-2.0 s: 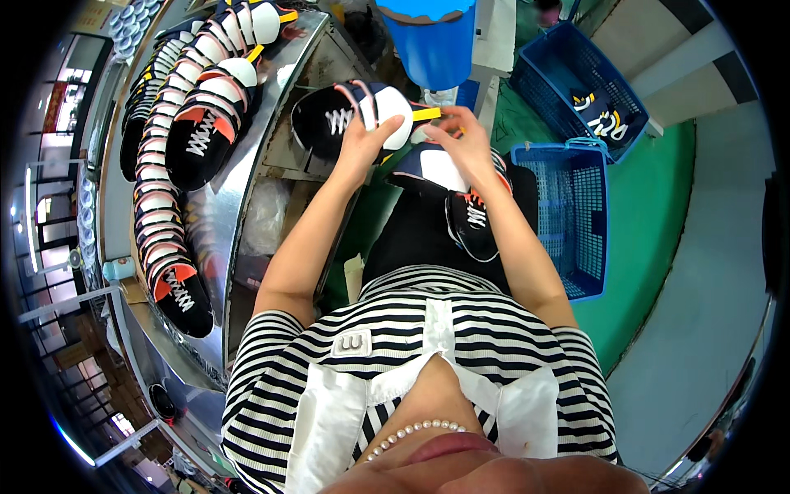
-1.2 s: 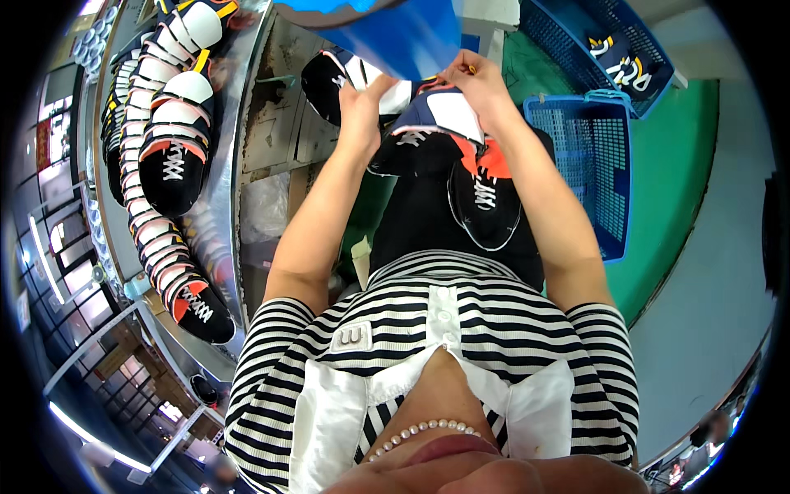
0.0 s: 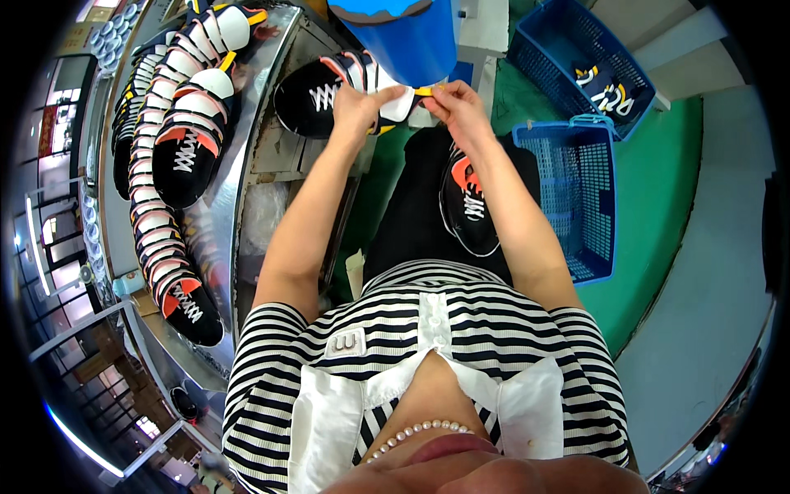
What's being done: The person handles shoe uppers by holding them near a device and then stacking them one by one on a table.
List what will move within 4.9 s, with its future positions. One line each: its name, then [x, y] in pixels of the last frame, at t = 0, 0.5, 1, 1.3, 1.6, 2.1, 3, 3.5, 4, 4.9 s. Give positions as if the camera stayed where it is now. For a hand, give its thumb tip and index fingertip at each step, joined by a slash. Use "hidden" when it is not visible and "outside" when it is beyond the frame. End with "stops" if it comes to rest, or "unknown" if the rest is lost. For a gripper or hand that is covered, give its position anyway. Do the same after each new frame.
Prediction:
black laced shoe upper with yellow heel tab: [343, 95] [381, 129] [175, 270] [177, 173] [179, 181] stops
black laced shoe upper with yellow heel tab: [472, 201] [472, 201] [463, 198] [470, 197] [468, 199] [386, 205] [365, 92] [312, 167] [345, 109] [227, 217]
black laced shoe upper with yellow heel tab: hidden hidden hidden hidden hidden hidden [412, 154] [440, 149] hidden hidden
black laced shoe upper with yellow heel tab: hidden hidden hidden hidden hidden [466, 197] [466, 197] [466, 197] [466, 197] [480, 175]
left hand: [394, 94]/[380, 96] [364, 82]/[377, 85] [183, 216]/[169, 220] [187, 137]/[184, 134] [231, 182]/[216, 179] [396, 164]/[415, 155] [399, 86]/[407, 86] [344, 130]/[358, 123] [395, 108]/[390, 93] [221, 217]/[214, 206]
right hand: [436, 86]/[438, 90] [455, 70]/[453, 70] [478, 169]/[484, 143] [502, 153]/[506, 136] [502, 145]/[524, 120] [443, 146]/[450, 125] [432, 91]/[434, 93] [483, 94]/[479, 95] [430, 94]/[434, 95] [481, 148]/[479, 123]

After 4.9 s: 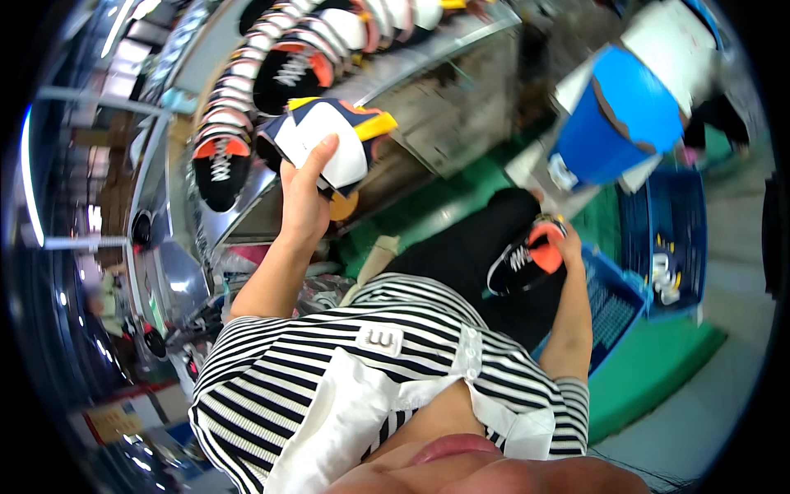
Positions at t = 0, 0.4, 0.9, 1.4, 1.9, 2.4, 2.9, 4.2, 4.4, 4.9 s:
black laced shoe upper with yellow heel tab: [318, 142] [265, 102] [263, 114] [263, 114] [263, 114] [263, 114] [263, 114] [263, 114] [263, 114] hidden
black laced shoe upper with yellow heel tab: [528, 257] [542, 256] [422, 231] [459, 194] [497, 138] [498, 163] [463, 167] [366, 195] [357, 194] [258, 131]
black laced shoe upper with yellow heel tab: hidden hidden hidden [517, 269] [522, 217] [523, 227] hidden hidden hidden hidden
left hand: [323, 141]/[317, 125] [289, 68]/[282, 58] [503, 214]/[522, 214] [524, 200]/[530, 201] [539, 157]/[540, 161] [507, 120]/[519, 127] [516, 191]/[514, 179] [371, 179]/[377, 175] [352, 174]/[355, 172] [291, 89]/[283, 94]
right hand: [544, 236]/[556, 215] [588, 239]/[606, 227] [510, 228]/[565, 204] [532, 221]/[549, 206] [554, 177]/[553, 178] [583, 185]/[579, 187] [541, 184]/[542, 182] [544, 128]/[547, 121] [543, 131]/[548, 130] [398, 20]/[429, 11]

